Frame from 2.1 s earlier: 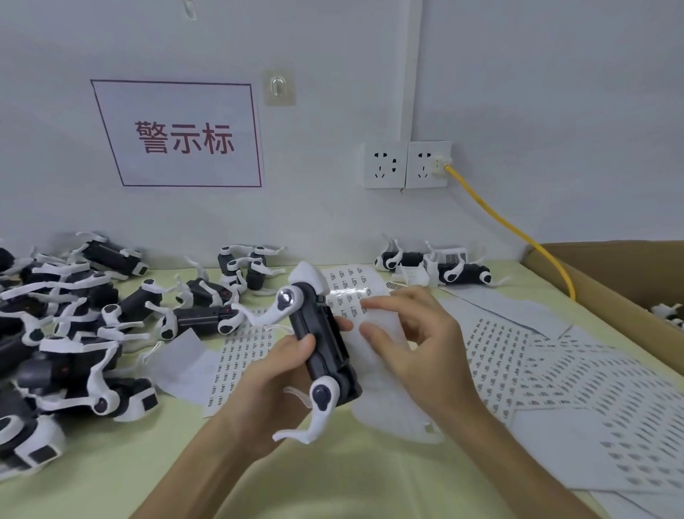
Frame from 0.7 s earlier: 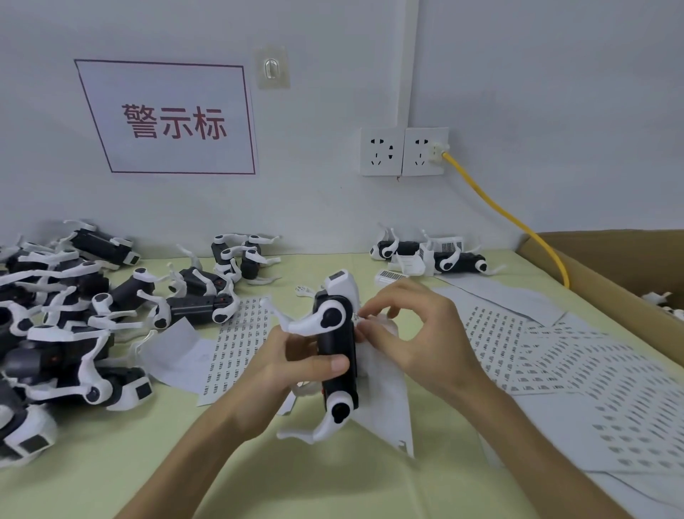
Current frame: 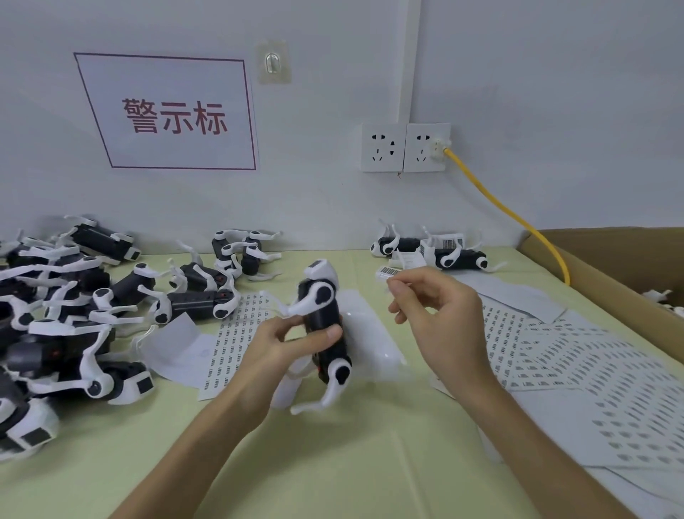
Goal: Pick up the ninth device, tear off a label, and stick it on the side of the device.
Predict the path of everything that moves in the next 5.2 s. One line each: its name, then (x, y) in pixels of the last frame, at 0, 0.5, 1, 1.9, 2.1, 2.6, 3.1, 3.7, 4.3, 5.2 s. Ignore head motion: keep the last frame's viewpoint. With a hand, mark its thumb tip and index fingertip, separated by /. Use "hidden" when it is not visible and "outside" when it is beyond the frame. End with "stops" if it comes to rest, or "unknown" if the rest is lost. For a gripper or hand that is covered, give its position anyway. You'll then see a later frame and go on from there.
black and white robot dog toy: (324, 330) (285, 296) (314, 311) (311, 309) (310, 309) (316, 311) (296, 295) (289, 281) stops
partly used label sheet: (363, 337) (327, 329) (345, 336) (349, 339) (349, 339) (351, 340) (337, 342) (308, 341) stops
left hand: (336, 334)/(343, 326) (291, 290)/(309, 309) (317, 307)/(334, 307) (328, 304)/(341, 305) (319, 302)/(343, 305) (327, 313)/(344, 308) (282, 278)/(328, 289) (298, 283)/(308, 294) (306, 288)/(317, 284) (310, 296)/(309, 300)
right hand: (395, 283)/(391, 287) (384, 295)/(380, 280) (384, 302)/(369, 278) (379, 311)/(360, 291) (371, 312)/(359, 296) (368, 314)/(371, 314) (373, 293)/(361, 288) (332, 345)/(297, 299) (333, 336)/(310, 291) (329, 328)/(308, 286)

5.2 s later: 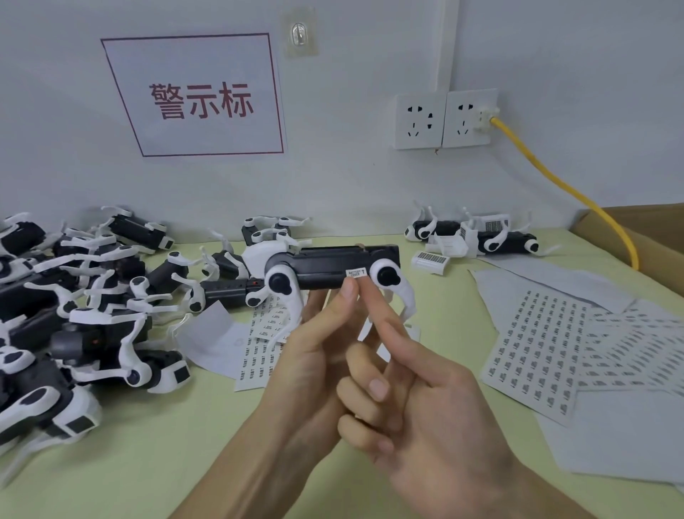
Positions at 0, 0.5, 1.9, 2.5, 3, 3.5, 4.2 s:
black and white robot dog toy: (331, 266) (330, 266) (327, 274) (329, 277) (325, 278) (331, 279) (351, 281)
left hand: (354, 284)/(349, 288) (360, 279)/(350, 283) (358, 283)/(341, 304) (362, 290)/(345, 313) (353, 287)/(343, 301) (355, 287)/(361, 293) (339, 288)/(375, 303)
right hand: (376, 320)/(351, 272) (377, 321)/(350, 273) (375, 326)/(348, 284) (376, 328)/(348, 291) (377, 326)/(351, 296) (445, 310)/(410, 315) (377, 306)/(381, 287)

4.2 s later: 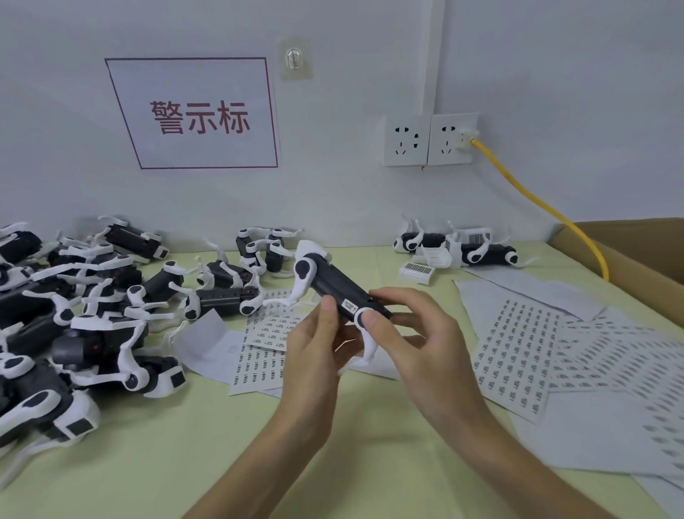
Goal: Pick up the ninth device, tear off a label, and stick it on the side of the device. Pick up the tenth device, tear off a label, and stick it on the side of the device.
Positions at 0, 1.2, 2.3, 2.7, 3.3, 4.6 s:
black and white robot dog toy: (340, 290) (339, 301) (442, 272) outside hidden hidden
black and white robot dog toy: (221, 301) (221, 301) (221, 301) (221, 301) (221, 301) (323, 336)
partly used label sheet: (289, 334) (289, 334) (289, 334) (289, 334) (332, 340) (395, 251)
left hand: (329, 296)/(363, 310) (346, 304)/(372, 310) (376, 366)/(390, 358) (385, 369)/(396, 360) (274, 322)/(266, 285) (363, 331)/(373, 341)
right hand: (363, 313)/(368, 296) (354, 328)/(361, 305) (481, 259)/(462, 276) (583, 272)/(555, 262) (375, 351)/(370, 310) (448, 272)/(455, 251)

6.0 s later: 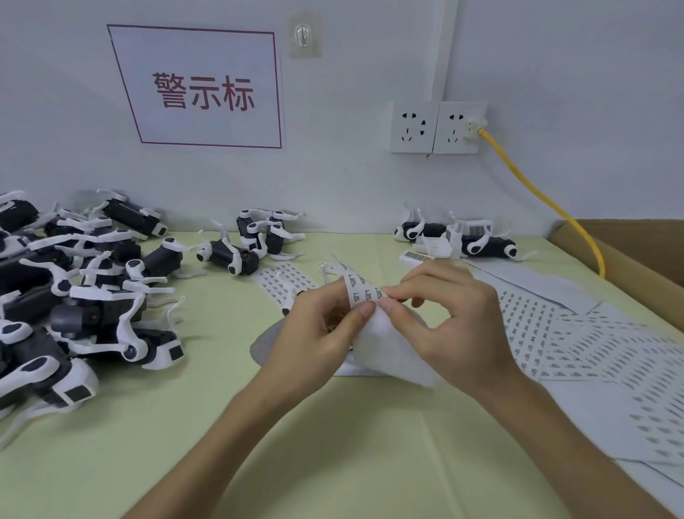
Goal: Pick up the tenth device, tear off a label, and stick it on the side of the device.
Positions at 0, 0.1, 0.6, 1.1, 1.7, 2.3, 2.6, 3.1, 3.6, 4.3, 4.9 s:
black and white robot dog toy: (310, 303) (310, 303) (310, 303) (310, 303) (310, 303) (310, 303) (310, 303) (310, 303) (310, 303) (366, 324) (402, 295)
partly used label sheet: (383, 332) (382, 332) (390, 320) (352, 307) (341, 299) (338, 307) (336, 308) (305, 358) (296, 366) (241, 291) (225, 300)
left hand: (368, 299)/(374, 314) (368, 302)/(364, 316) (377, 305)/(363, 268) (362, 286)/(388, 289) (364, 295)/(382, 303) (368, 301)/(386, 291) (365, 300)/(376, 301) (319, 274)/(328, 281) (285, 277)/(303, 271) (193, 272)/(200, 254) (404, 325)/(433, 353)
right hand: (386, 297)/(388, 298) (390, 297)/(388, 299) (411, 278)/(407, 280) (392, 286)/(390, 281) (389, 298)/(379, 279) (394, 296)/(391, 300) (387, 297)/(386, 293) (401, 290)/(401, 288) (325, 342)/(367, 260) (403, 306)/(421, 249) (428, 296)/(446, 231)

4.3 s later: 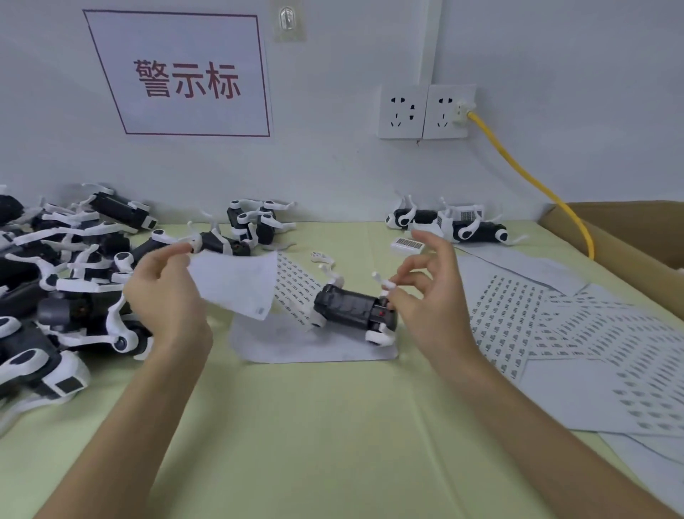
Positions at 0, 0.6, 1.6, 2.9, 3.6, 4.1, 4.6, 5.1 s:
black and white robot dog toy: (355, 309) (388, 275) (302, 261) (313, 250) stops
partly used label sheet: (230, 280) (212, 288) stops
left hand: (181, 263)/(188, 244) (392, 309)/(422, 336) (307, 263)/(328, 268) (336, 262)/(355, 289) (332, 258)/(349, 282) (332, 257)/(336, 278) (338, 260)/(348, 292) (336, 263)/(328, 281)
right hand: (392, 291)/(409, 234) (415, 279)/(430, 214) (362, 305)/(336, 259) (354, 306)/(329, 263) (351, 307)/(327, 265) (353, 307)/(328, 265) (351, 310)/(326, 268) (351, 307)/(324, 269)

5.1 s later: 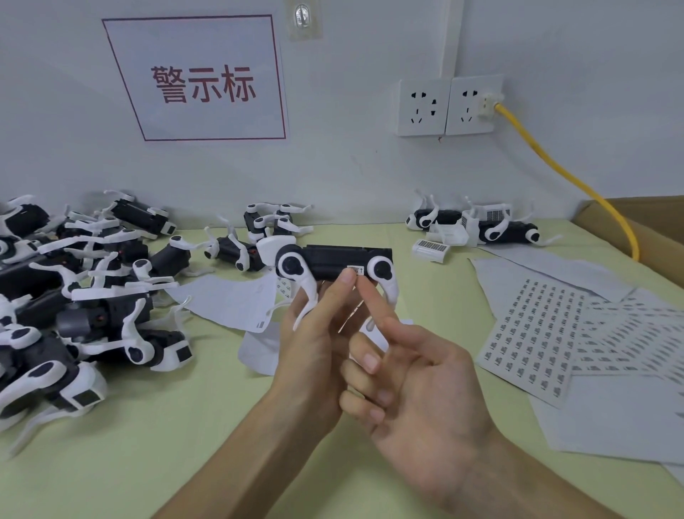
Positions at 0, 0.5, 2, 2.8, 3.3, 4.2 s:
black and white robot dog toy: (333, 261) (325, 261) (363, 280) (346, 275) (342, 270) (365, 275)
left hand: (358, 271)/(348, 288) (348, 268)/(338, 270) (385, 293)/(380, 299) (367, 280)/(378, 284) (364, 268)/(374, 281) (354, 290)/(374, 290)
right hand: (375, 320)/(345, 278) (377, 323)/(339, 302) (396, 293)/(400, 270) (379, 307)/(377, 258) (373, 308)/(376, 259) (398, 270)/(380, 286)

